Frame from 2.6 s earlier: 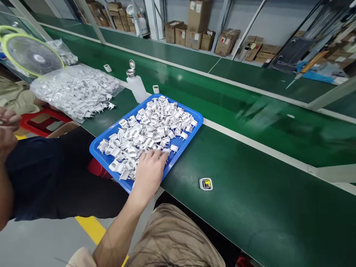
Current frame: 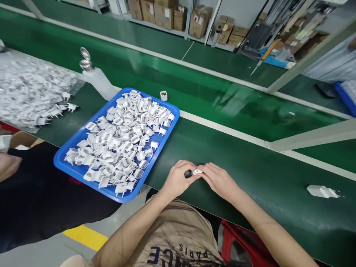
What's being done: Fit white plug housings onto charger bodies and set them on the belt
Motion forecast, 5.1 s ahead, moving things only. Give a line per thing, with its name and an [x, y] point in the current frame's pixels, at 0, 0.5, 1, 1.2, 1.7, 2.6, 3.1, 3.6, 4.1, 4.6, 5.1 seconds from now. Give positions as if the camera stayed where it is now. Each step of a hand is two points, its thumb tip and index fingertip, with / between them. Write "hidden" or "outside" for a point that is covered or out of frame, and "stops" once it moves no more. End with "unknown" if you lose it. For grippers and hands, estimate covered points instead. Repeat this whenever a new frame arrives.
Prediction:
white two-pin plug housing: [197, 172] [202, 173] [204, 174] [202, 170] [219, 187] [230, 181] [236, 185] [218, 183] [217, 182] [213, 182] [219, 173]
white charger body: [195, 173] [200, 175] [201, 175] [200, 172] [216, 191] [206, 180] [216, 182] [212, 184] [212, 184] [210, 183] [217, 183]
left hand: [199, 175]/[198, 171] [205, 175]/[200, 173] [206, 177]/[201, 170] [205, 174]/[199, 167] [218, 195]/[217, 178] [205, 183]/[210, 183] [216, 186]/[218, 183] [217, 189]/[217, 181] [219, 188]/[217, 182] [214, 186]/[216, 183] [220, 181]/[218, 174]
right hand: [203, 173]/[198, 170] [241, 153]/[234, 154] [241, 155]/[234, 156] [240, 155]/[235, 159] [221, 184]/[221, 185] [234, 173]/[230, 175] [238, 182]/[233, 182] [221, 186]/[217, 183] [220, 184]/[216, 183] [215, 184]/[210, 183] [222, 191]/[231, 171]

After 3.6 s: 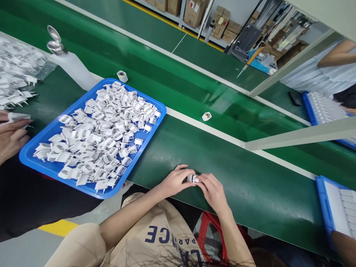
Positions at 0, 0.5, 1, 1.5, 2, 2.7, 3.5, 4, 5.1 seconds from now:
white two-pin plug housing: [195, 179] [194, 178] [192, 178] [196, 169] [205, 182] [211, 187] [186, 172] hidden [191, 172]
white charger body: [191, 179] [191, 179] [189, 179] [194, 179] [204, 195] [214, 198] [192, 177] hidden [185, 174]
white charger body: [206, 116] [206, 116] [206, 116] [206, 116] [206, 116] [206, 116] [198, 108] [196, 105] [188, 146]
left hand: [195, 183]/[195, 176] [196, 183]/[195, 177] [193, 181]/[194, 178] [196, 178]/[196, 171] [208, 194]/[207, 187] [217, 191]/[213, 185] [190, 172]/[187, 168] unknown
right hand: [198, 181]/[195, 178] [197, 180]/[194, 178] [193, 179]/[190, 179] [197, 186]/[207, 169] [200, 198]/[205, 188] [213, 206]/[217, 192] [247, 130]/[251, 131] [198, 109]/[196, 103] [191, 170]/[192, 173]

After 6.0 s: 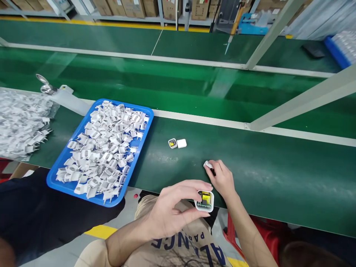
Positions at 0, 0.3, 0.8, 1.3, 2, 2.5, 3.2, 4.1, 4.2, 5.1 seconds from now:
white two-pin plug housing: [208, 165] [208, 165] [206, 165] [207, 166] [207, 166] [207, 166] [207, 166] [207, 166] [206, 164] [191, 167]
white charger body: [204, 200] [201, 196] [173, 172] [176, 173] [181, 177] [182, 174] [186, 191] [179, 171] [182, 169] [191, 168]
left hand: [204, 215]/[205, 201] [201, 204]/[200, 190] [176, 179]/[176, 168] [172, 172]/[176, 163] [178, 174]/[181, 168] [184, 178]/[183, 170] [183, 190]/[183, 183] [179, 175]/[180, 167] [182, 172]/[183, 166] [187, 169]/[189, 165]
right hand: [207, 165]/[207, 163] [208, 165]/[207, 164] [206, 166]/[208, 161] [173, 174]/[172, 169] [176, 175]/[178, 173] [178, 172]/[182, 174] [181, 186]/[186, 187] [197, 168]/[202, 156] [202, 165]/[204, 160] [190, 166]/[186, 165]

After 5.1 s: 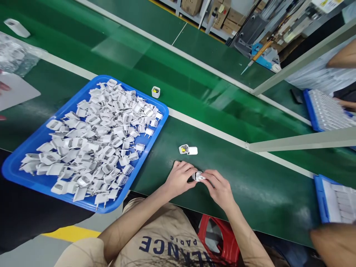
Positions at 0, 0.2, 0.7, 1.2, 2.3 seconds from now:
white two-pin plug housing: [200, 177] [199, 176] [197, 176] [270, 180] [270, 180]
white charger body: [196, 177] [195, 176] [194, 176] [261, 179] [261, 179]
white charger body: [184, 150] [184, 150] [184, 150] [184, 151] [170, 160]
white charger body: [156, 92] [156, 92] [156, 92] [156, 92] [181, 115]
left hand: [196, 178]/[197, 174] [196, 178]/[197, 174] [197, 178]/[197, 174] [181, 153]/[183, 146] [167, 165]/[170, 157]

